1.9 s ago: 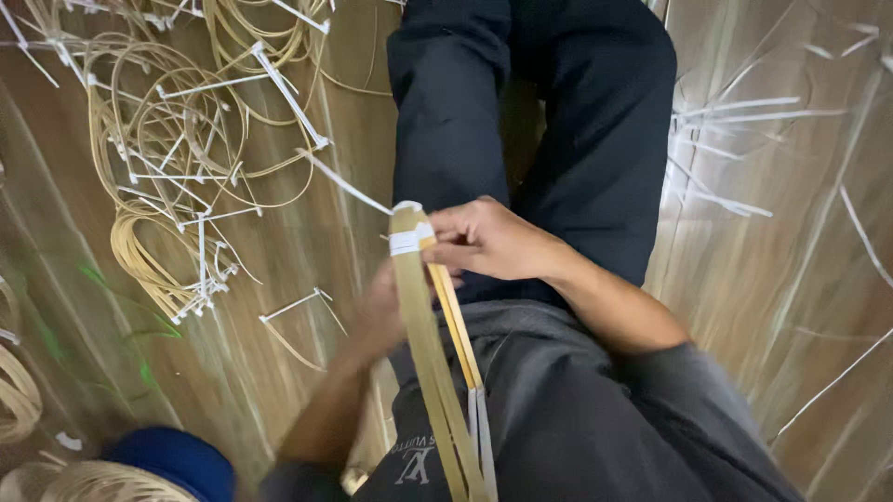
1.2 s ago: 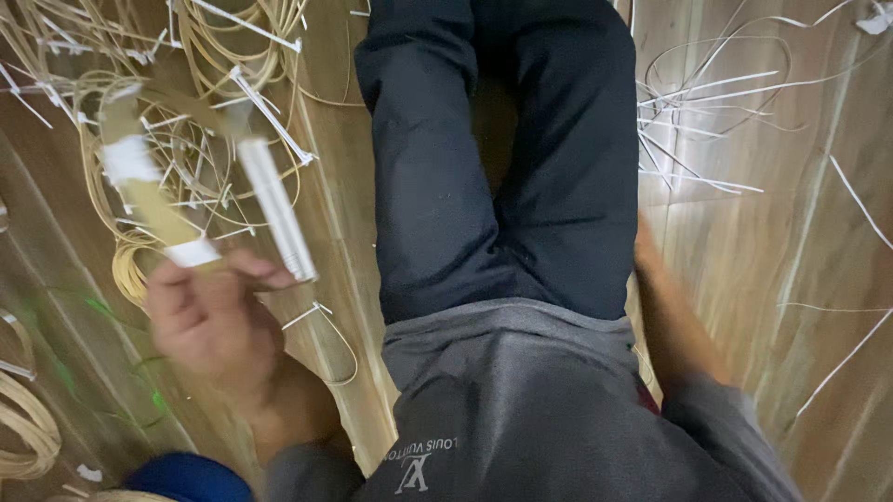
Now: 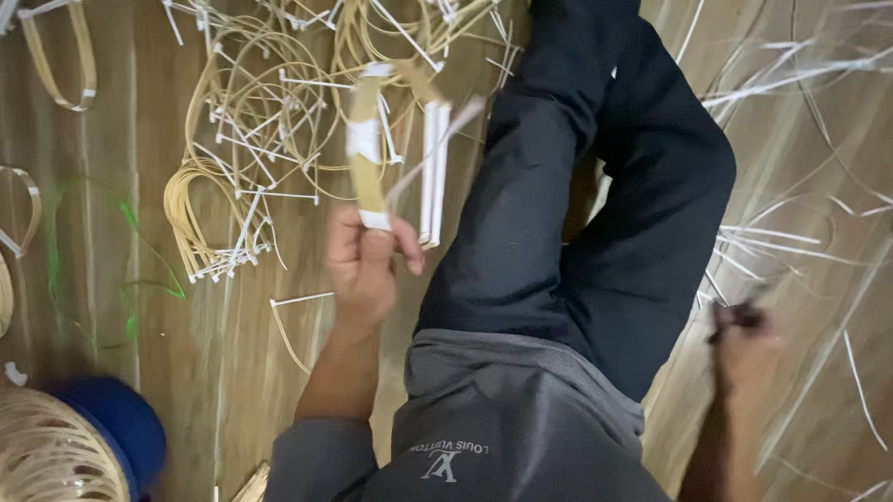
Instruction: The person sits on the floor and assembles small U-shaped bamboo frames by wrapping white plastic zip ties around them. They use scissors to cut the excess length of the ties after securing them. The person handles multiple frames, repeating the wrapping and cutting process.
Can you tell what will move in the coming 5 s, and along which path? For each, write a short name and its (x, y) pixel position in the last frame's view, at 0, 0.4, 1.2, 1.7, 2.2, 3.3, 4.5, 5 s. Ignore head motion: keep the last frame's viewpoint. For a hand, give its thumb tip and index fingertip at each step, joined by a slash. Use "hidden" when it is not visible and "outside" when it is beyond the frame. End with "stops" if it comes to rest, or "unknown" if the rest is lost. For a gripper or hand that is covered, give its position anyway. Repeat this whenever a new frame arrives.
bamboo frame with white wrapped bands: (391, 153) (458, 151) (451, 165) (444, 169) (402, 181) (136, 132) stops
black scissors: (739, 312) (518, 235) (503, 216) (505, 217) (588, 192) (757, 244) hidden hidden
bunch of U-shaped bamboo frames: (212, 220) (212, 220) (212, 220) (212, 220) (212, 220) (181, 232) (343, 235) (372, 216)
left hand: (382, 225)/(388, 220) (425, 231)/(440, 233) (424, 230)/(436, 234) (429, 233)/(440, 237) (379, 229)/(381, 221) (194, 180)/(186, 193) (306, 189)/(257, 198) (339, 222)/(322, 208)
right hand: (714, 300)/(722, 309) (517, 250)/(521, 205) (512, 238)/(523, 200) (515, 233)/(524, 204) (562, 204)/(575, 206) (733, 232)/(728, 248) (644, 285)/(648, 293) (644, 293)/(648, 299)

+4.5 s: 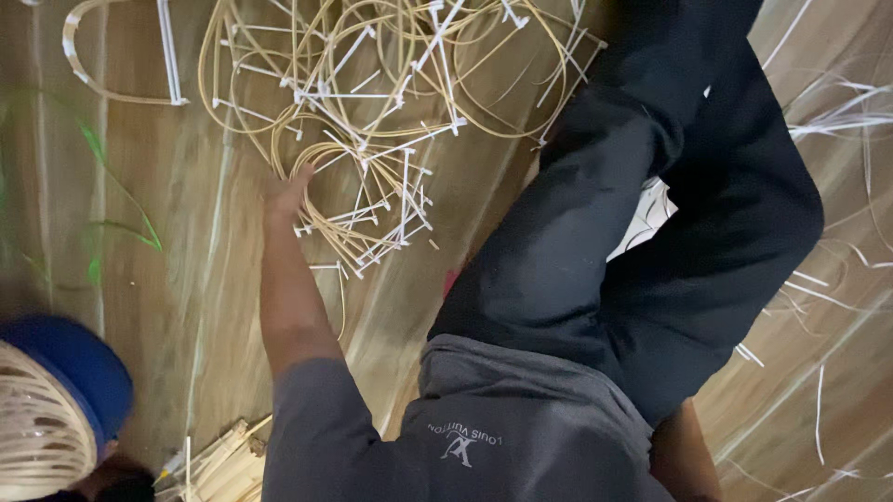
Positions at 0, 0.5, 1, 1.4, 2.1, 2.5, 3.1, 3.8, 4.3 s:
bunch of U-shaped bamboo frames: (356, 198) (392, 184) (400, 161) (446, 134) (463, 127) (454, 125) (385, 91) (316, 16) (316, 16)
U-shaped bamboo frame with white tie: hidden hidden hidden hidden (556, 134) (553, 137) (565, 150) (541, 146) (468, 76)
U-shaped bamboo frame with white tie: hidden hidden hidden (534, 132) (577, 134) (583, 137) (582, 152) (557, 145) (539, 109)
left hand: (326, 144)/(263, 140) (359, 188)/(341, 167) (422, 189)/(420, 159) (498, 213)/(501, 195) (515, 203)/(512, 180) (520, 202)/(515, 181) (461, 164)/(445, 139) (511, 166)/(515, 136) (492, 169)/(496, 156)
right hand: (659, 305)/(659, 312) (657, 312)/(658, 317) (772, 283)/(770, 283) (571, 236)/(595, 192) (539, 206)/(543, 163) (545, 200)/(561, 149) (550, 193)/(567, 158) (527, 200)/(532, 167) (516, 191)/(512, 164)

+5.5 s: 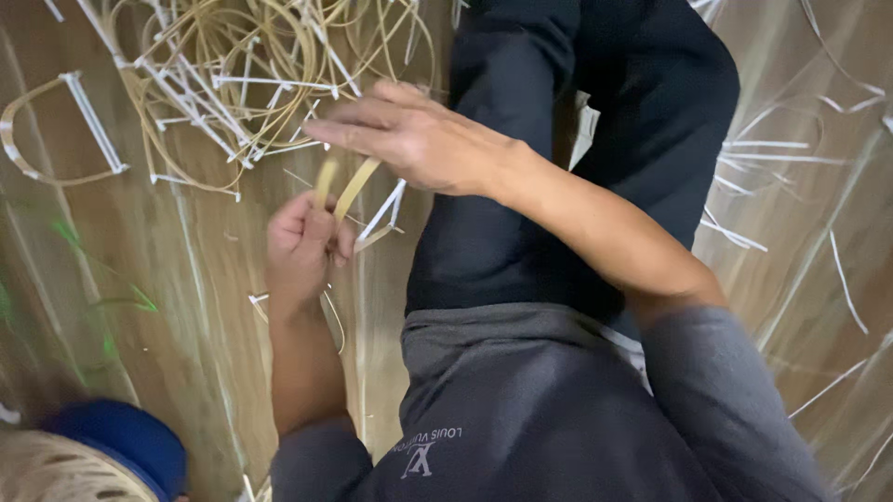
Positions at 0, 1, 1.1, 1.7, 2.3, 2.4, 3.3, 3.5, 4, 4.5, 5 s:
black scissors: hidden hidden hidden (735, 204) (426, 199) (431, 181) (432, 205) (395, 211) (436, 165) (680, 199) hidden
U-shaped bamboo frame with white tie: (329, 181) (319, 110) (306, 113) (290, 141) (298, 173) (292, 174) (243, 191) (292, 197) (329, 212) (319, 183) (376, 149)
U-shaped bamboo frame with white tie: (366, 202) (345, 131) (339, 135) (323, 166) (349, 196) (341, 196) (329, 197) (363, 202) (376, 213) (355, 197) (409, 175)
left hand: (325, 212)/(340, 209) (258, 190)/(274, 192) (244, 192)/(262, 198) (210, 255)/(229, 267) (241, 292)/(254, 303) (239, 294)/(252, 307) (248, 315)/(269, 326) (276, 333)/(302, 328) (313, 338)/(326, 322) (325, 261)/(323, 227) (393, 219)/(389, 195)
right hand: (374, 158)/(306, 125) (638, 225)/(642, 229) (636, 224)/(640, 229) (692, 230)/(700, 183) (420, 257)/(388, 247) (430, 233)/(398, 233) (438, 240)/(448, 260) (416, 267)/(397, 285) (464, 180)/(446, 236) (575, 127)/(574, 148) (646, 205)/(653, 208)

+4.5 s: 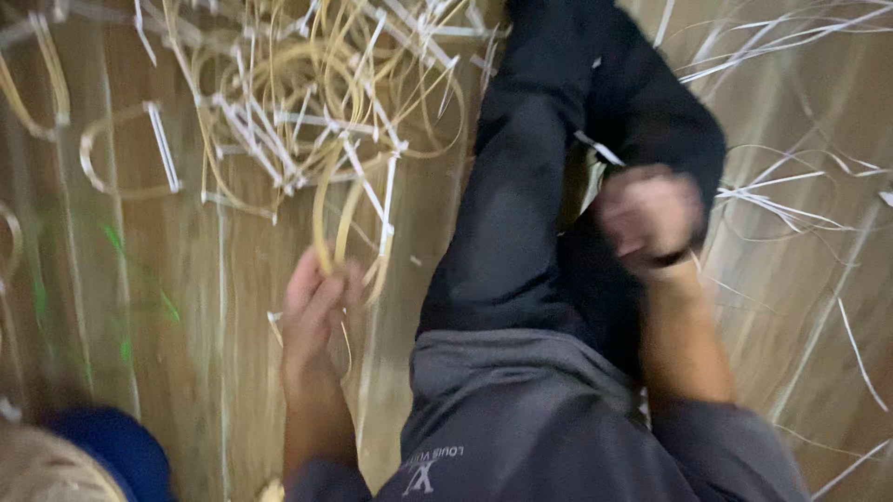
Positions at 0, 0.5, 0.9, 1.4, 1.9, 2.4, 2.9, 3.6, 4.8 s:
U-shaped bamboo frame with white tie: (335, 209) (387, 182) (375, 200) (420, 206) (381, 219) (369, 209) (395, 217) (399, 221) (403, 226)
U-shaped bamboo frame with white tie: (366, 223) (416, 206) (399, 214) (427, 184) (416, 199) (421, 216) (415, 221) (406, 226) (408, 230)
left hand: (334, 278)/(335, 249) (398, 245)/(397, 223) (390, 239)/(381, 210) (409, 253)/(408, 227) (363, 242)/(363, 232) (336, 257)/(337, 251) (406, 250)/(417, 245) (387, 234)/(393, 243) (393, 236)/(398, 245)
right hand: (560, 166)/(561, 185) (640, 247)/(647, 250) (705, 219)/(708, 211) (431, 229)/(433, 203) (420, 217)/(429, 211) (433, 212)/(437, 208) (410, 206)/(410, 205) (417, 209)/(392, 194) (419, 224)/(405, 209)

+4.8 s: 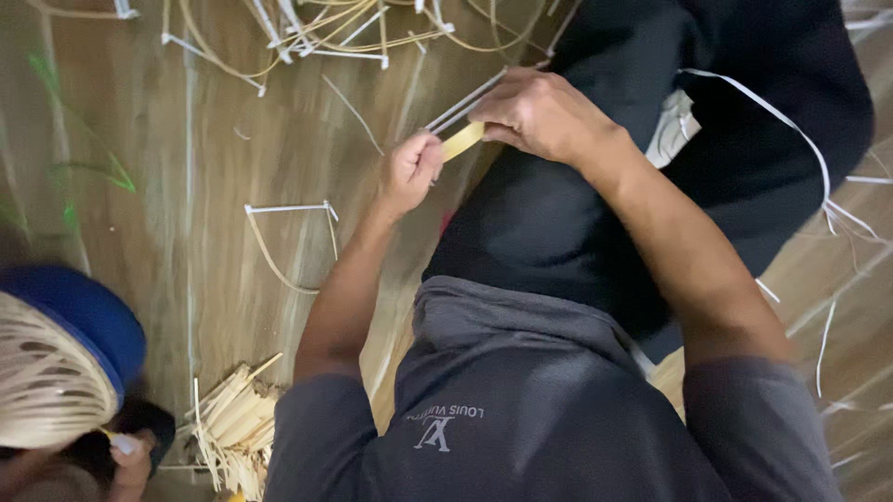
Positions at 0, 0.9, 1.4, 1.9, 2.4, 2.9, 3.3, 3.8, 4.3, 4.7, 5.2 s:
U-shaped bamboo frame with white tie: (458, 134) (459, 132) (457, 128) (460, 128) (460, 125) (459, 77) (469, 70) (507, 17) (645, 45) (643, 60) (664, 80)
U-shaped bamboo frame with white tie: (463, 141) (464, 138) (462, 134) (465, 135) (465, 132) (467, 90) (476, 85) (510, 34) (651, 60) (648, 75) (669, 96)
long white plastic strip: (784, 121) (784, 121) (784, 121) (784, 121) (784, 121) (798, 67) (774, 50) (791, 146) (813, 272) (779, 260) (800, 268)
left hand: (438, 142)/(440, 154) (443, 138)/(443, 152) (440, 136)/(442, 146) (443, 138)/(444, 151) (440, 130)/(440, 151) (397, 106)/(406, 128) (398, 109)/(406, 129) (420, 84)/(427, 112) (567, 113)/(551, 148) (564, 122)/(544, 142) (578, 132)/(563, 151)
right hand: (485, 139)/(472, 114) (485, 139)/(472, 117) (484, 138)/(473, 114) (485, 137)/(472, 119) (487, 137)/(478, 119) (799, 77)/(823, 47) (792, 67)/(801, 57) outside (700, 230)/(658, 239) (651, 203)/(624, 205) (668, 222)/(634, 208)

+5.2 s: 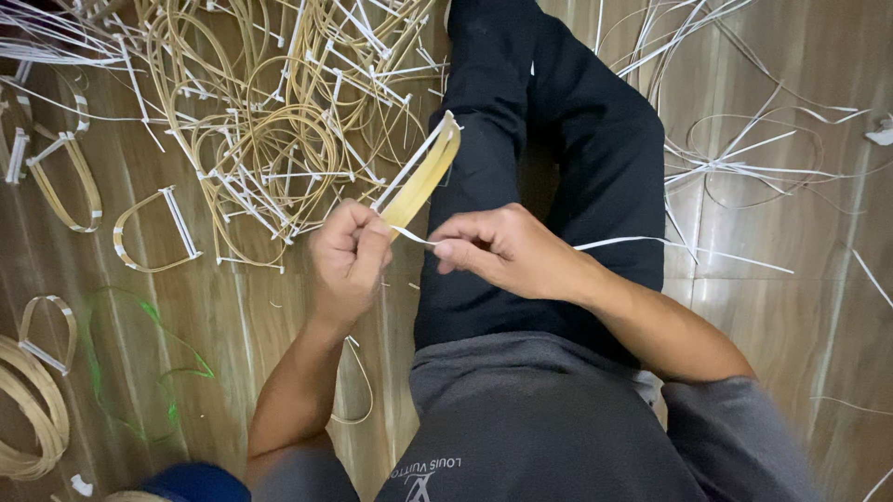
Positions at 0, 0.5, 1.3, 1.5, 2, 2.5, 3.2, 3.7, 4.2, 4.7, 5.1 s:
U-shaped bamboo frame with white tie: (416, 177) (424, 173) (433, 187) (431, 183) (453, 184) (475, 201) (480, 210) (483, 211) (480, 204) (482, 192) (547, 243)
U-shaped bamboo frame with white tie: (426, 183) (434, 181) (442, 194) (441, 190) (460, 192) (480, 211) (485, 219) (488, 220) (485, 212) (486, 202) (551, 254)
long white plastic strip: (589, 245) (590, 248) (596, 231) (594, 231) (603, 235) (610, 246) (611, 260) (612, 261) (612, 258) (620, 266) (644, 261)
left hand: (380, 222)/(380, 236) (385, 216)/(387, 233) (396, 230)/(390, 242) (398, 229)/(390, 242) (407, 216)/(405, 234) (423, 223)/(425, 249) (429, 228)/(431, 246) (431, 230)/(429, 248) (431, 219)/(431, 245) (415, 211)/(423, 240) (466, 247)/(467, 277)
right hand: (443, 250)/(433, 251) (428, 247)/(426, 245) (434, 255)/(437, 251) (436, 251)/(439, 247) (444, 239)/(454, 241) (454, 238)/(466, 247) (468, 259)/(470, 266) (465, 256)/(474, 264) (464, 239)/(468, 248) (471, 232)/(466, 232) (479, 186)/(465, 183)

